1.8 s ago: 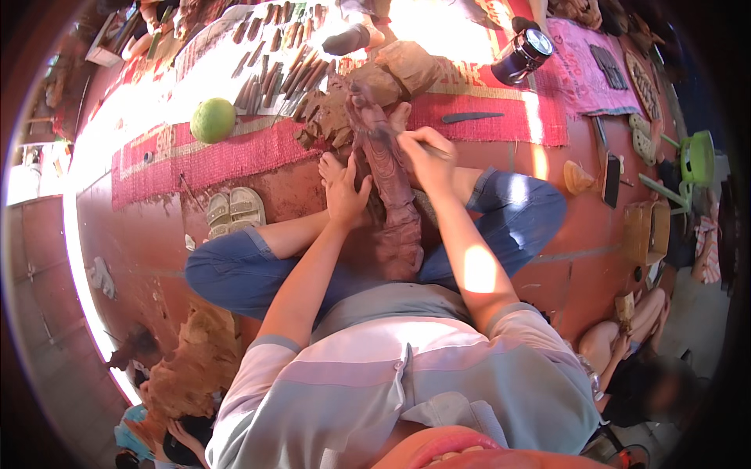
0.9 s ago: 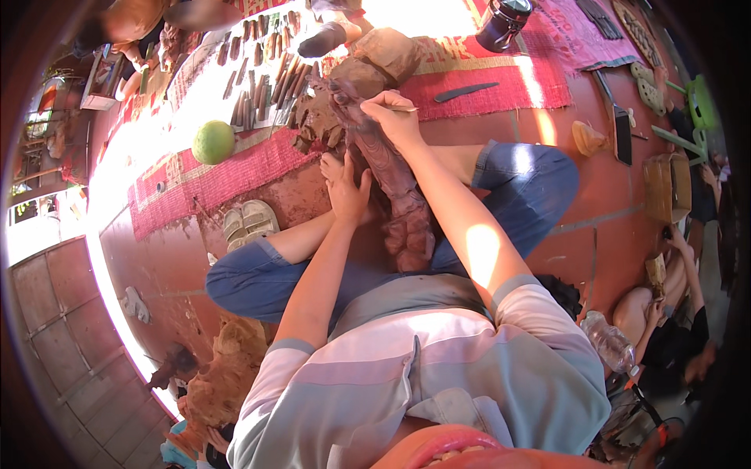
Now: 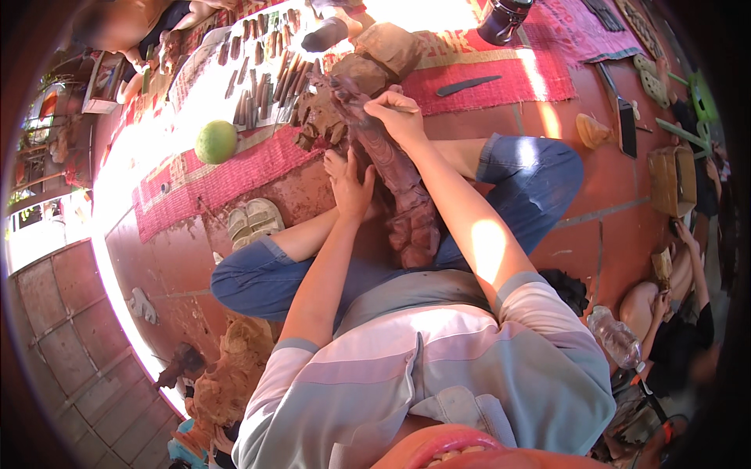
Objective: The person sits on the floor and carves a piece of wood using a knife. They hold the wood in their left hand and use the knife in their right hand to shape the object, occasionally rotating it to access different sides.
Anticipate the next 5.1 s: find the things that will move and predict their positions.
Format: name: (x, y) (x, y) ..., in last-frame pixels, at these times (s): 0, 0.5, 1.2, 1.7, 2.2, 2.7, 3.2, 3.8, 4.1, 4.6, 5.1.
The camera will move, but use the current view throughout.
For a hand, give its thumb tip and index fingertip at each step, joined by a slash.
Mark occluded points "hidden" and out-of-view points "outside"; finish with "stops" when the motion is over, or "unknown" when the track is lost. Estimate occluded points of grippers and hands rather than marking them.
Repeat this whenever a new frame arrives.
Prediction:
flat steel carving knife: (394, 108) (388, 114) (389, 125) (388, 105) (393, 121) (381, 112) (388, 120) (389, 120) hidden hidden hidden
right hand: (367, 108)/(370, 108) (366, 113)/(367, 113) (366, 127)/(370, 122) (363, 109)/(366, 106) (369, 119)/(372, 116) (360, 112)/(364, 108) (364, 120)/(369, 117) (363, 122)/(365, 124) (372, 104)/(377, 108) (368, 114)/(370, 119) (366, 105)/(369, 109)

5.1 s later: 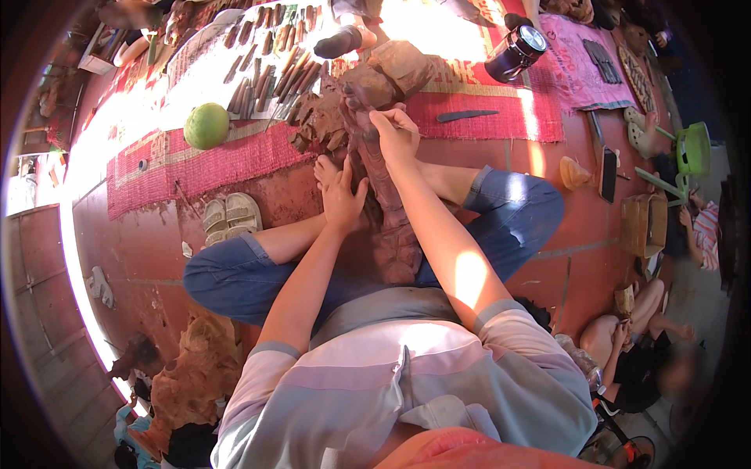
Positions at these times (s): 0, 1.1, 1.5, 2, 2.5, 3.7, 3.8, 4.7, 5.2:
dark reddish carved wooden figure: (380, 182) (382, 184) (382, 182) (378, 181) (375, 181) (416, 187) (418, 185) (456, 197) (516, 229)
flat steel carving knife: hidden (394, 131) (400, 123) (421, 138) (443, 157) (538, 297) (535, 292) (525, 183) (564, 245)
left hand: (368, 182)/(349, 157) (363, 184)/(345, 159) (363, 184)/(345, 160) (359, 180)/(344, 157) (337, 137)/(345, 136) (407, 150)/(392, 123) (411, 153)/(395, 125) (446, 184)/(430, 140) (497, 215)/(496, 168)
right hand: (375, 118)/(376, 122) (373, 129)/(373, 122) (375, 123)/(375, 116) (376, 136)/(376, 132) (428, 158)/(430, 157) (521, 276)/(526, 266) (516, 271)/(522, 259) (504, 176)/(502, 158) (549, 237)/(551, 215)

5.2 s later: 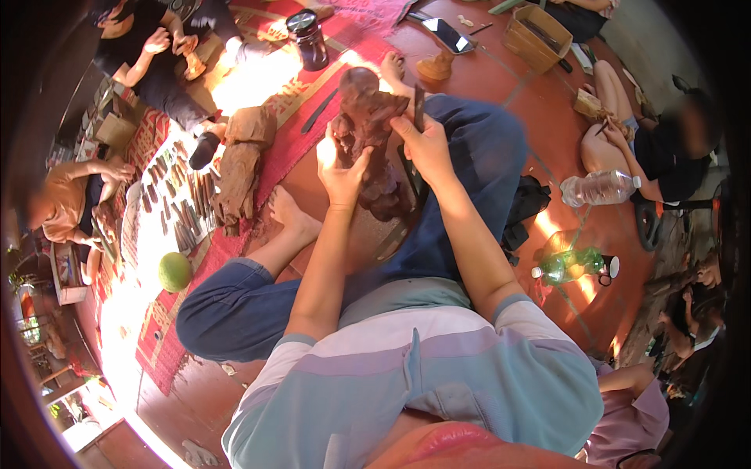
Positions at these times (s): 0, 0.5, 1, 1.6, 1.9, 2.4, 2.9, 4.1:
dark reddish carved wooden figure: (373, 143) (391, 127) (384, 118) (389, 115) (390, 97) (404, 102) (388, 98) (379, 109)
flat steel carving knife: (419, 111) (440, 115) (519, 161) (476, 160) (451, 167) (451, 168) (455, 166) (438, 162)
left hand: (370, 150)/(331, 125) (375, 131)/(351, 96) (389, 154)/(366, 112) (373, 176)/(332, 137) (398, 126)/(350, 73) (428, 116)/(374, 68) (392, 110)/(383, 81) (306, 157)/(287, 142)
right hand: (393, 120)/(389, 107) (421, 127)/(412, 113) (539, 135)/(511, 133) (486, 135)/(465, 142) (460, 141)/(439, 153) (459, 143)/(439, 154) (464, 142)/(444, 153) (426, 166)/(424, 160)

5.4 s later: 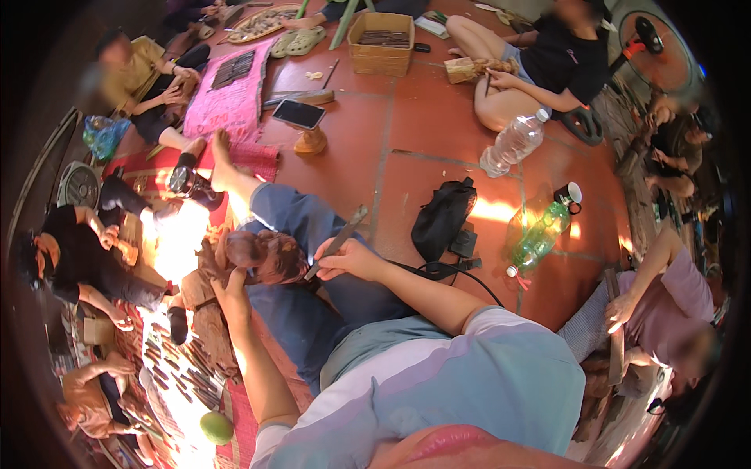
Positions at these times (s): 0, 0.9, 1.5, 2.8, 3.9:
dark reddish carved wooden figure: (261, 258) (266, 258) (273, 254) (279, 247) (261, 260)
flat steel carving knife: (337, 243) (355, 204) (357, 201) (337, 228) (320, 207)
left hand: (239, 269)/(218, 243) (208, 251)/(190, 228) (283, 291)/(264, 277) (272, 290)/(275, 269) (211, 274)/(225, 236)
right hand: (323, 260)/(318, 257) (332, 206)/(325, 200) (326, 208)/(326, 199) (314, 240)/(314, 230) (292, 239)/(297, 232)

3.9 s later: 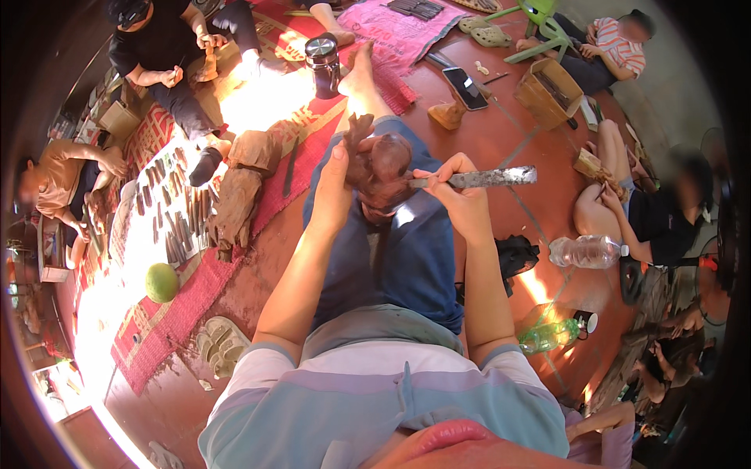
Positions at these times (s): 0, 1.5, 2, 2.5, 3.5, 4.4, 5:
flat steel carving knife: (474, 179) (462, 141) (460, 141) (457, 131) (455, 183) (468, 173) (471, 172)
left hand: (335, 145)/(364, 125) (355, 153)/(355, 128) (350, 149)/(355, 130) (355, 152)/(345, 121) (379, 204)/(370, 175) (384, 203)/(375, 180) (382, 204)/(370, 171)
right hand: (425, 181)/(437, 180) (415, 168)/(426, 162) (415, 163)/(420, 156) (412, 165)/(421, 161) (408, 180)/(418, 179) (424, 169)/(432, 170) (418, 170)/(427, 171)

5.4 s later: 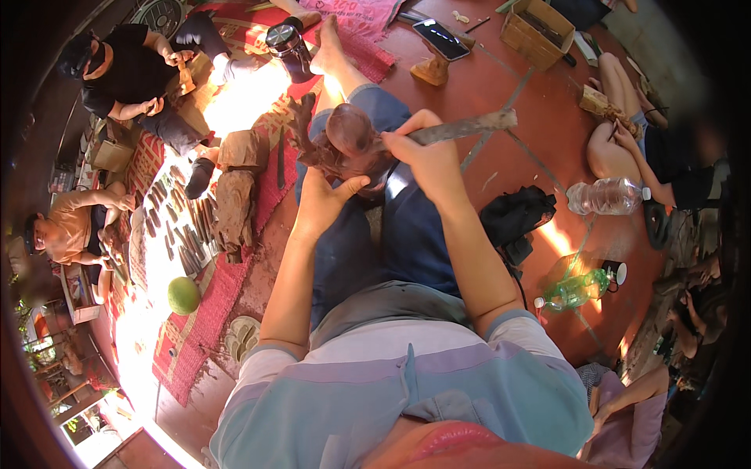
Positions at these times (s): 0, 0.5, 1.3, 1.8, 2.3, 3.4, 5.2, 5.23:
flat steel carving knife: (452, 130) (441, 135) (445, 125) (448, 123) (441, 124) (451, 148) (470, 155) (470, 157)
left hand: (366, 179)/(349, 150) (361, 179)/(342, 149) (355, 180)/(339, 151) (357, 180)/(336, 145) (357, 179)/(338, 147) (363, 179)/(347, 152) (359, 161)/(341, 136) (351, 162)/(337, 137)
right hand: (389, 136)/(402, 139) (382, 141)/(394, 138) (386, 137)/(395, 136) (381, 136)/(392, 134) (383, 132)/(392, 131) (381, 147)/(395, 148) (423, 148)/(432, 142) (422, 150)/(430, 144)

